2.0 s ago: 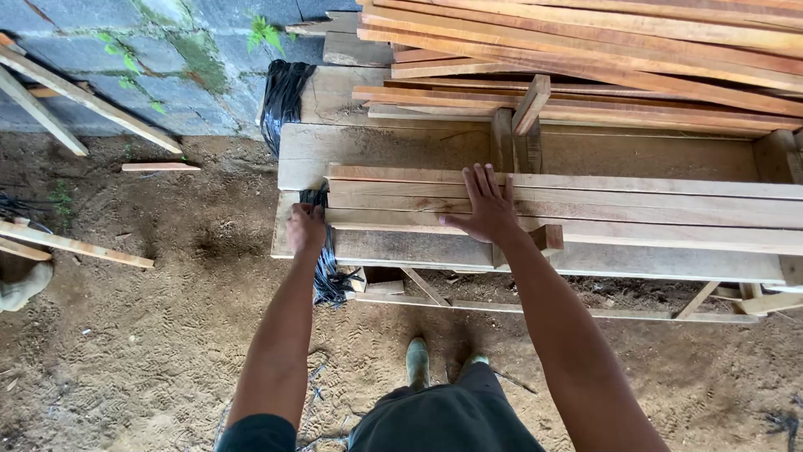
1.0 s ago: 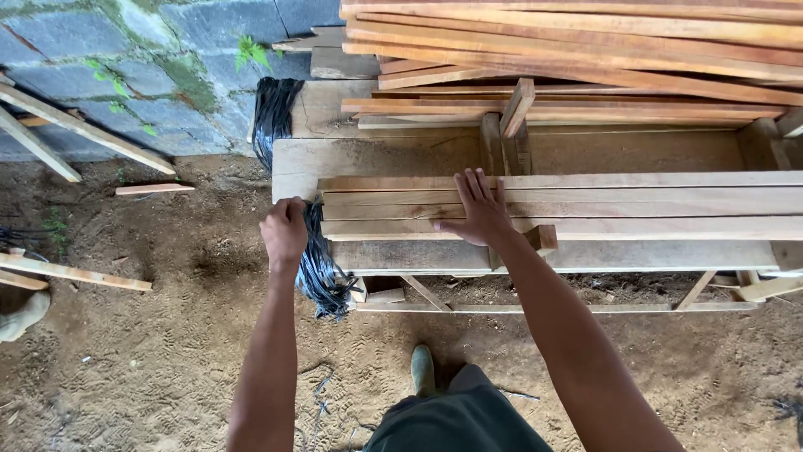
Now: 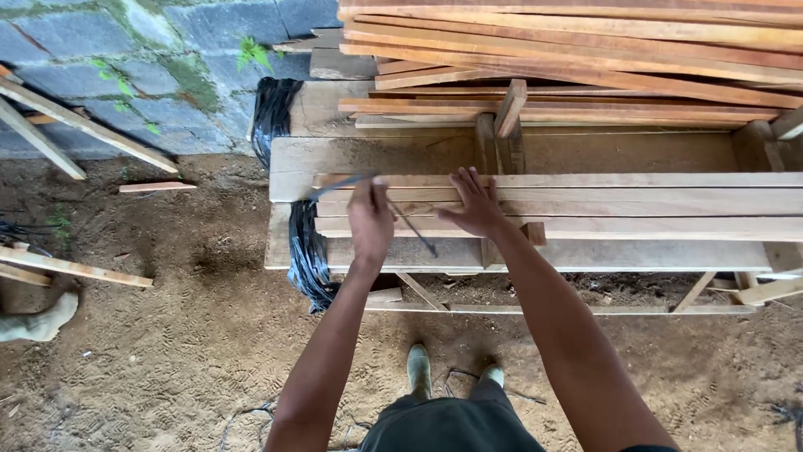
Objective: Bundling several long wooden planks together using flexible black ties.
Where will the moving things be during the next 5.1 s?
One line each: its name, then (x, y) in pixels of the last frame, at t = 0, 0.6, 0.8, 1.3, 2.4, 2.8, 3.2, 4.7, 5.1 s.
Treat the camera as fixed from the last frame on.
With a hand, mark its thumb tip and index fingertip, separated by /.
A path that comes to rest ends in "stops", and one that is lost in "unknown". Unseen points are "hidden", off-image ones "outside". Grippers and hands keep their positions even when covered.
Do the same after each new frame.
black plastic tie strip: (380, 191) (471, 193) (487, 194) (573, 198) (593, 146) (619, 155) (612, 155) (572, 178) (576, 181)
left hand: (380, 180)/(389, 186) (471, 189)/(473, 190) (470, 186)/(474, 186) (502, 184)/(505, 185) (520, 133)/(524, 134) (589, 150)/(589, 156) (593, 158)/(584, 158) (602, 248)/(598, 232) (574, 268)/(569, 256)
right hand: (434, 214)/(449, 176) (514, 214)/(508, 210) (564, 216)/(562, 213) (683, 216)/(690, 203) (651, 163)/(647, 154) (645, 180)/(647, 138) (620, 162)/(615, 157) (572, 178)/(565, 183) (574, 180)/(567, 184)

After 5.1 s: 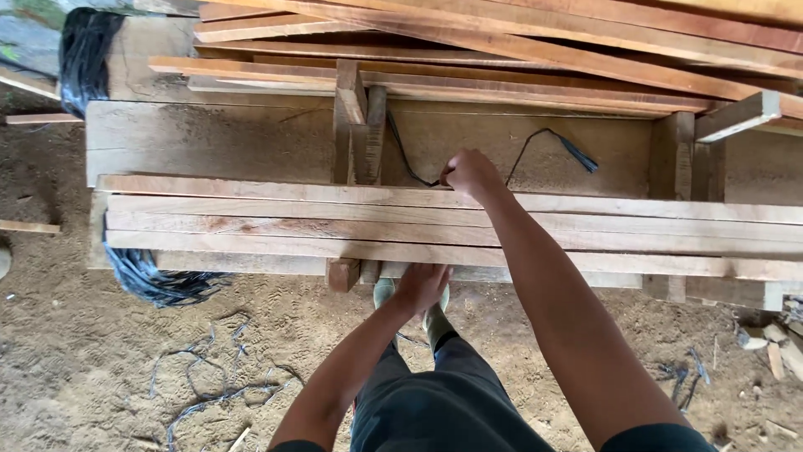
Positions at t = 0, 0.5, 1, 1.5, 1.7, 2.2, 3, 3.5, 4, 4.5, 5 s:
black plastic tie strip: (454, 180) (455, 184) (499, 189) (497, 213) (467, 207) (448, 227) (402, 234) (406, 225) stops
left hand: (448, 275)/(446, 260) (447, 270)/(441, 266) (415, 276)/(425, 262) (416, 282)/(425, 279) (414, 283)/(427, 286) (412, 287)/(409, 292) (390, 219)/(394, 212) (413, 188)/(411, 187) (409, 194)/(403, 193) stops
right hand: (451, 180)/(446, 181) (454, 181)/(450, 186) (447, 171)/(458, 179) (452, 198)/(459, 198) (455, 216)/(450, 206) (443, 184)/(429, 187) (420, 181)/(424, 185) (428, 171)/(419, 180) (421, 160)/(411, 173) (408, 187)/(415, 206) (416, 189)/(412, 190)

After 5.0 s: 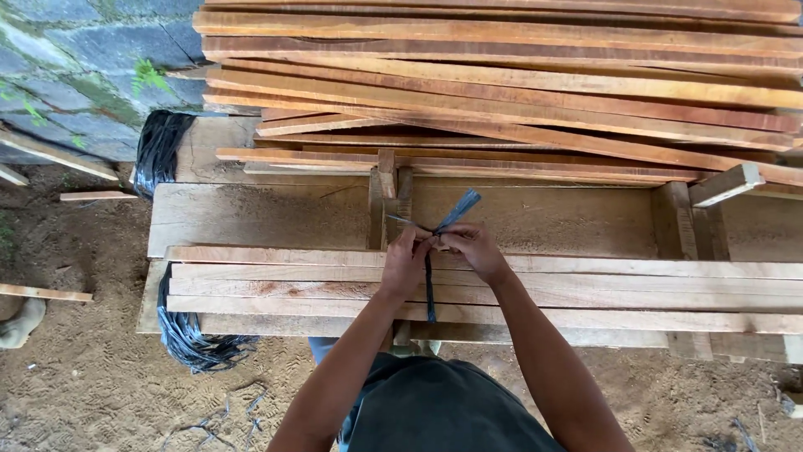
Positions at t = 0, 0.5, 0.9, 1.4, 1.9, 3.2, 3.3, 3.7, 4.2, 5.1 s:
left hand: (432, 237)/(430, 238) (441, 245)/(446, 255) (437, 242)/(441, 258) (429, 239)/(441, 257) (434, 236)/(430, 221) (427, 242)/(434, 255) (426, 240)/(434, 254) (426, 235)/(430, 238) (432, 238)/(439, 235) (430, 239)/(429, 241)
right hand: (441, 237)/(437, 237) (456, 220)/(452, 226) (429, 245)/(432, 251) (444, 240)/(442, 249) (441, 247)/(441, 244) (441, 239)/(439, 228) (441, 239)/(439, 228) (448, 242)/(443, 230) (443, 229)/(445, 232) (450, 219)/(451, 230)

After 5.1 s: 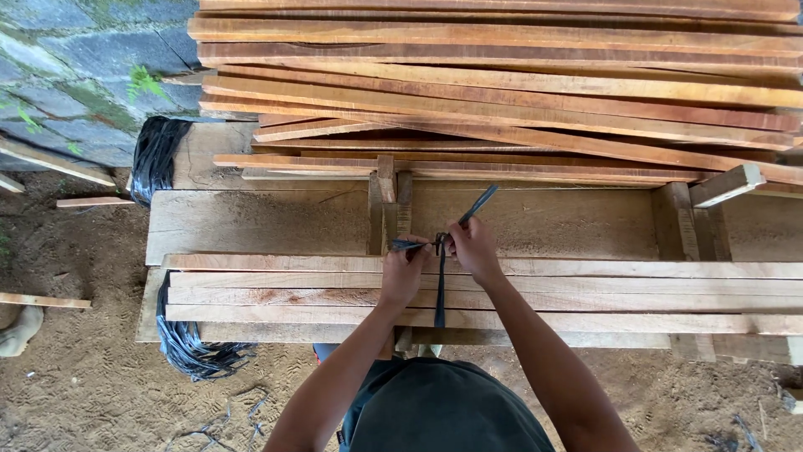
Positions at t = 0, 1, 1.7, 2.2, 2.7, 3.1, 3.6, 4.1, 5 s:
black plastic tie strip: (442, 269) (440, 267) (437, 267) (435, 269) (433, 272) (433, 267) (439, 270) (436, 273) (436, 288)
left hand: (429, 244)/(429, 246) (426, 248)/(427, 253) (426, 250)/(427, 251) (422, 247)/(425, 250) (420, 250)/(420, 248) (415, 229)/(430, 242) (413, 240)/(420, 255) (420, 259)/(431, 271) (421, 248)/(423, 267)
right hand: (449, 224)/(450, 235) (442, 234)/(455, 238) (440, 219)/(441, 226) (433, 249)/(437, 247) (433, 259)/(438, 251) (437, 223)/(437, 227) (445, 199)/(451, 208) (444, 198)/(447, 212) (428, 218)/(435, 235)

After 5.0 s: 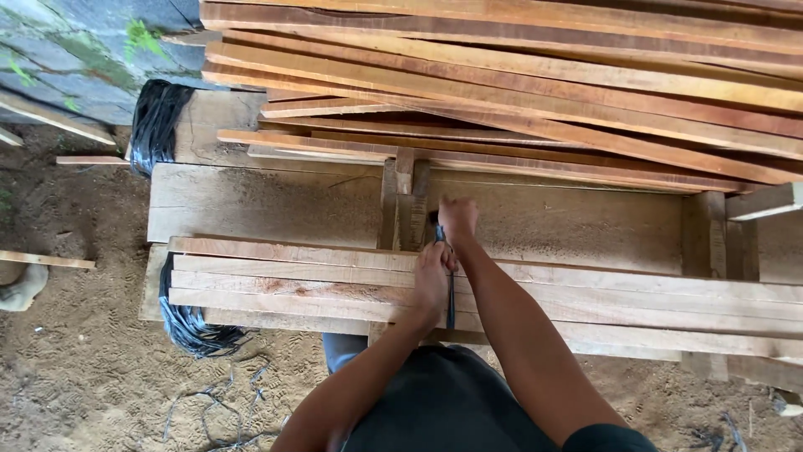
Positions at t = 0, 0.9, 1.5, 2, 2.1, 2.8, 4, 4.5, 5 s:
black plastic tie strip: (450, 279) (446, 275) (450, 262) (450, 272) stops
left hand: (441, 239)/(443, 261) (433, 253)/(428, 276) (450, 260)/(444, 279) (448, 257)/(444, 278) (445, 257)/(446, 279) (438, 246)/(440, 265) (435, 247)/(438, 273) (439, 252)/(440, 268) (434, 255)/(433, 272)
right hand: (444, 203)/(450, 221) (430, 211)/(434, 223) (437, 191)/(438, 209) (435, 194)/(438, 211) (432, 198)/(435, 216) (440, 196)/(439, 213) stops

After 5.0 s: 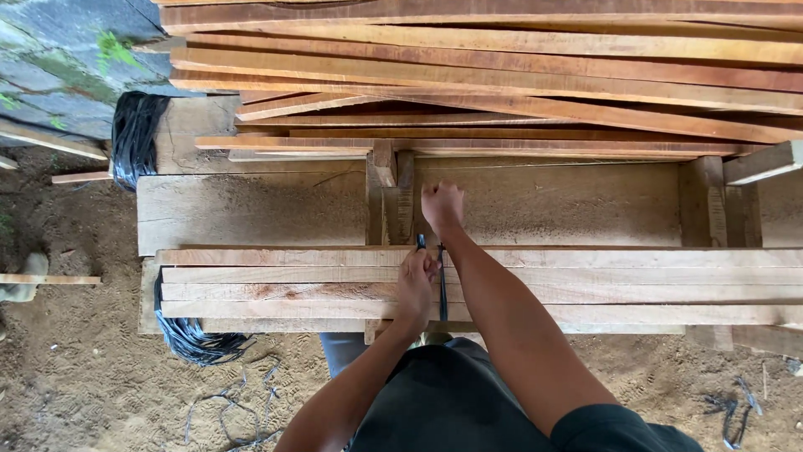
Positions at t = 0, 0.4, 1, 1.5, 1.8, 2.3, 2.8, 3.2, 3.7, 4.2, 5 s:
left hand: (423, 249)/(423, 266) (417, 237)/(422, 261) (426, 227)/(424, 257) (413, 211)/(419, 222) (413, 211)/(417, 222) (426, 234)/(426, 246) (444, 233)/(443, 245) (444, 233)/(447, 243) (450, 243)/(442, 221) (447, 252)/(435, 249) (444, 246)/(440, 248)
right hand: (430, 187)/(433, 204) (423, 188)/(428, 205) (472, 189)/(478, 211) (459, 261)/(466, 258) (453, 275)/(440, 250) (457, 268)/(443, 246) (456, 271)/(442, 249) (456, 277)/(451, 254) (478, 248)/(470, 259) (419, 214)/(422, 223) (448, 257)/(443, 249)

